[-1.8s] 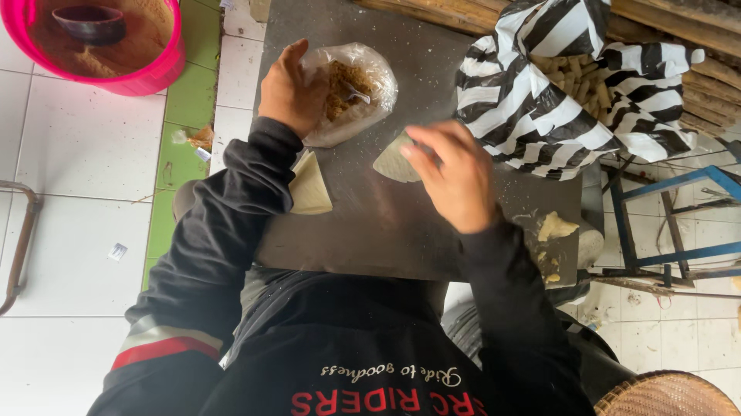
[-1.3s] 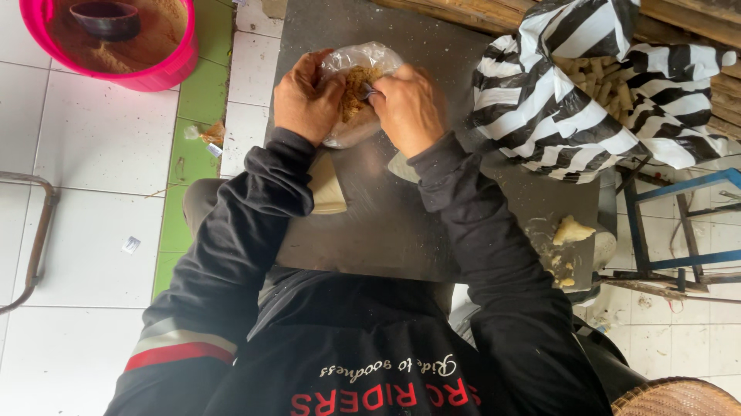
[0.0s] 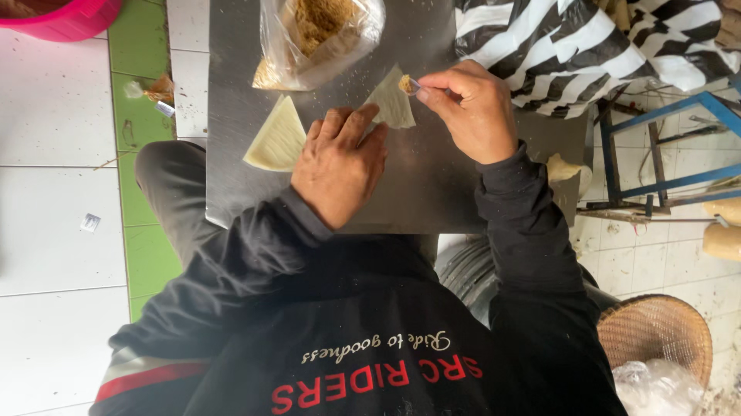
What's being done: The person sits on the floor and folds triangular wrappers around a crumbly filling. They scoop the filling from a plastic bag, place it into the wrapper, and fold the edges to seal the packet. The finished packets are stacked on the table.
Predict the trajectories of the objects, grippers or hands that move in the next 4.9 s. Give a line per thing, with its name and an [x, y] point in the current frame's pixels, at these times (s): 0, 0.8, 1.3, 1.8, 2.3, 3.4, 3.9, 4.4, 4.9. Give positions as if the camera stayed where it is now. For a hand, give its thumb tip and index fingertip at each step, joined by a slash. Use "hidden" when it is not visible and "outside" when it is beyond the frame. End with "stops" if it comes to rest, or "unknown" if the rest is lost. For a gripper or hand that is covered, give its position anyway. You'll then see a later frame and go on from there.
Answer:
small white scoop: [412, 84] [398, 102] [396, 102] [404, 60] [347, 16] [410, 110] [414, 107] [349, 21] [355, 30]
left hand: [379, 154]/[381, 128] [365, 143]/[373, 116] [363, 140]/[371, 117] [365, 141]/[368, 117] [367, 150]/[372, 121] [367, 145]/[370, 130] [366, 145]/[369, 126] [367, 141]/[370, 117] [371, 125]/[360, 121]
right hand: [420, 91]/[423, 80] [420, 108]/[405, 93] [421, 113]/[408, 100] [416, 69]/[419, 60] [355, 14]/[362, 17] [427, 118]/[417, 106] [432, 114]/[426, 101] [365, 17]/outside [424, 134]/[436, 128]

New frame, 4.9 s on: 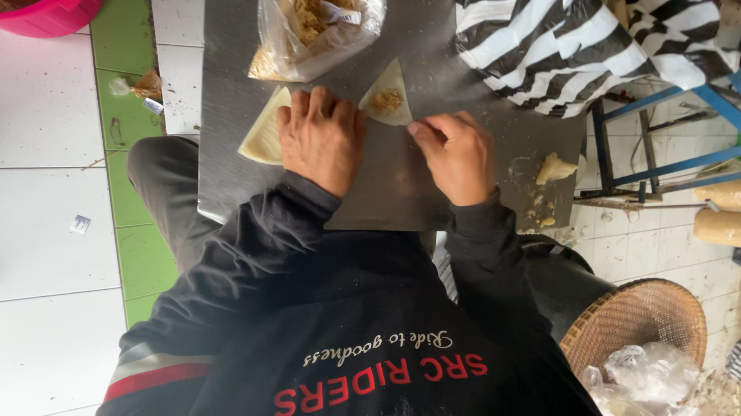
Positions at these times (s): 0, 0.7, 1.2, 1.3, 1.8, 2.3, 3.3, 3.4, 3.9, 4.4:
triangular pastry wrapper: [387, 97] [388, 99] [387, 95] [387, 94] [389, 87] [387, 86] [387, 88] [388, 85] [391, 82] [392, 81]
left hand: [361, 115]/[349, 112] [371, 110]/[364, 105] [366, 124]/[368, 116] [363, 122]/[365, 116] [365, 116]/[380, 99] [355, 111]/[379, 92] [368, 96]/[375, 86] [371, 100]/[376, 94] [375, 99]/[376, 90] [379, 91]/[381, 84]
right hand: [414, 124]/[426, 117] [405, 123]/[414, 118] [393, 130]/[394, 119] [393, 133]/[393, 121] [393, 132]/[392, 121] [397, 118]/[396, 104] [387, 112]/[393, 100] [389, 108]/[394, 99] [392, 105]/[395, 98] [399, 101]/[396, 97]

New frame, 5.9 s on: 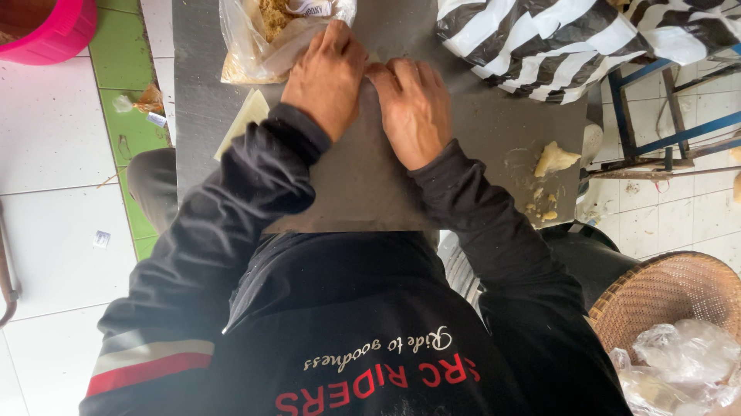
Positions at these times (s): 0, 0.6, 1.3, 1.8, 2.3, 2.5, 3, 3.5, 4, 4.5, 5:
triangular pastry wrapper: [370, 62] [371, 52] [377, 21] [382, 21] hidden hidden hidden hidden hidden hidden hidden
triangular pastry wrapper: hidden hidden hidden hidden hidden hidden hidden hidden [334, 142] [363, 82] [365, 77]
triangular pastry wrapper stack: [244, 119] [244, 119] [244, 119] [244, 119] [244, 119] [244, 119] [253, 126] [265, 158] [258, 169] stops
left hand: [355, 71]/[359, 58] [353, 174]/[360, 140] [352, 178]/[351, 150] [355, 181]/[356, 151] [295, 191]/[291, 176] [232, 184]/[214, 167] [226, 196]/[212, 177] [262, 189]/[263, 157] [231, 180]/[249, 167] [225, 181]/[240, 171] [228, 182]/[243, 170]
right hand: [384, 88]/[374, 72] [386, 63]/[388, 20] [402, 46]/[393, 0] [390, 27]/[389, 9] outside [365, 127]/[362, 113] [271, 155]/[265, 141] [270, 199]/[267, 178] [386, 133]/[381, 127] [359, 113]/[367, 104] [370, 114]/[364, 95]

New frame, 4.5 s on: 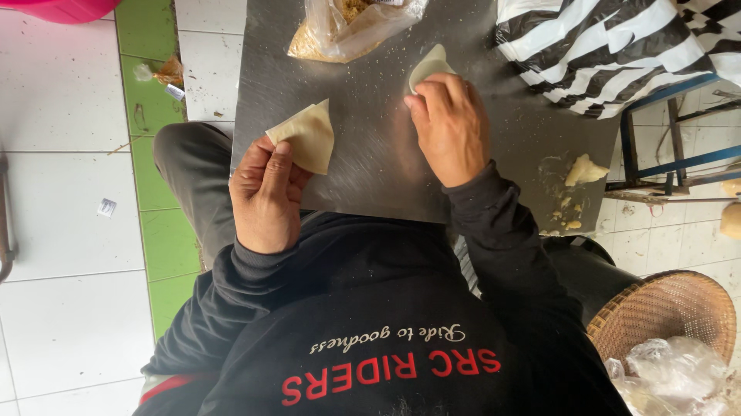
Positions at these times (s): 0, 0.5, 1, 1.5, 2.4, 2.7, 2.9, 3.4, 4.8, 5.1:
triangular pastry wrapper: hidden hidden hidden hidden [338, 147] [410, 141] [472, 87] [412, 81] [435, 86] [434, 88]
triangular pastry wrapper stack: [306, 136] [307, 139] [311, 140] [312, 142] [357, 126] [328, 148] [324, 145] [320, 143] [303, 123] [303, 123]
left hand: [280, 147]/[295, 139] [282, 149]/[296, 139] [286, 149]/[300, 138] [286, 149]/[303, 136] [336, 168]/[339, 137] [298, 149]/[312, 143] [295, 146]/[309, 138] [290, 147]/[304, 136] [381, 116]/[391, 106] [386, 116]/[394, 103]
right hand: [409, 101]/[420, 92] [415, 105]/[414, 85] [432, 108]/[437, 95] [417, 112]/[426, 107] [351, 163]/[350, 150] [449, 147]/[446, 143] [469, 111]/[478, 108] [418, 116]/[426, 114] [444, 125]/[448, 117] [440, 128]/[443, 117]

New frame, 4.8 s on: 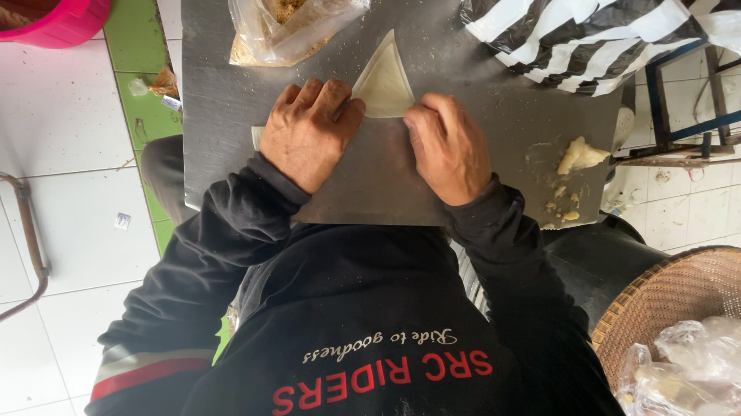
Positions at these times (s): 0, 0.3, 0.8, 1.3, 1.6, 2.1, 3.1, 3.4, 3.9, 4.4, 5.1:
triangular pastry wrapper: [383, 84] [382, 87] [408, 87] stops
triangular pastry wrapper stack: [257, 138] [257, 138] [295, 157] [306, 163] [393, 100] [383, 95] [389, 106] [388, 103] [385, 103] [384, 111] [384, 111]
left hand: [341, 119]/[350, 107] [345, 119]/[351, 104] [274, 141]/[269, 127] [292, 155]/[288, 141] [362, 116]/[375, 87] [357, 113]/[375, 93] [361, 107]/[373, 83] [362, 107]/[374, 84] [362, 109]/[373, 80] [323, 74]/[323, 34] [324, 136]/[336, 116]
right hand: [410, 120]/[411, 113] [406, 125]/[406, 113] [340, 158]/[345, 132] [308, 188]/[328, 159] [419, 116]/[417, 104] [412, 125]/[398, 112] [410, 75]/[390, 54] [414, 72]/[394, 38] [407, 73]/[387, 51] [375, 24]/outside [591, 205]/[595, 178]

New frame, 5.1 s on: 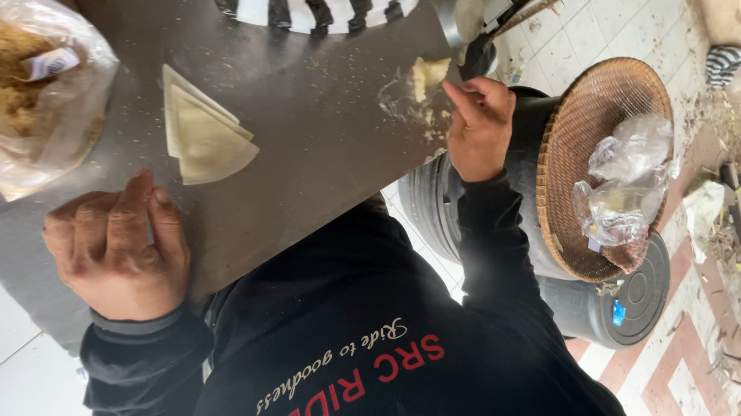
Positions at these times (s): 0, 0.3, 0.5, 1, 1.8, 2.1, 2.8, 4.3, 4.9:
left hand: [150, 215]/[144, 190] [158, 209]/[155, 189] [160, 207]/[157, 188] [171, 195]/[165, 183] [182, 192]/[170, 182] [185, 192]/[175, 182] [192, 188]/[182, 175] [213, 238]/[203, 220] [195, 216]/[172, 191]
right hand: [462, 104]/[447, 81] [448, 105]/[432, 83] [451, 99]/[434, 93] [454, 101]/[433, 97] [450, 100]/[432, 93] [454, 92]/[435, 67] [459, 89]/[440, 75] [323, 224]/[308, 178] [324, 189]/[303, 157]

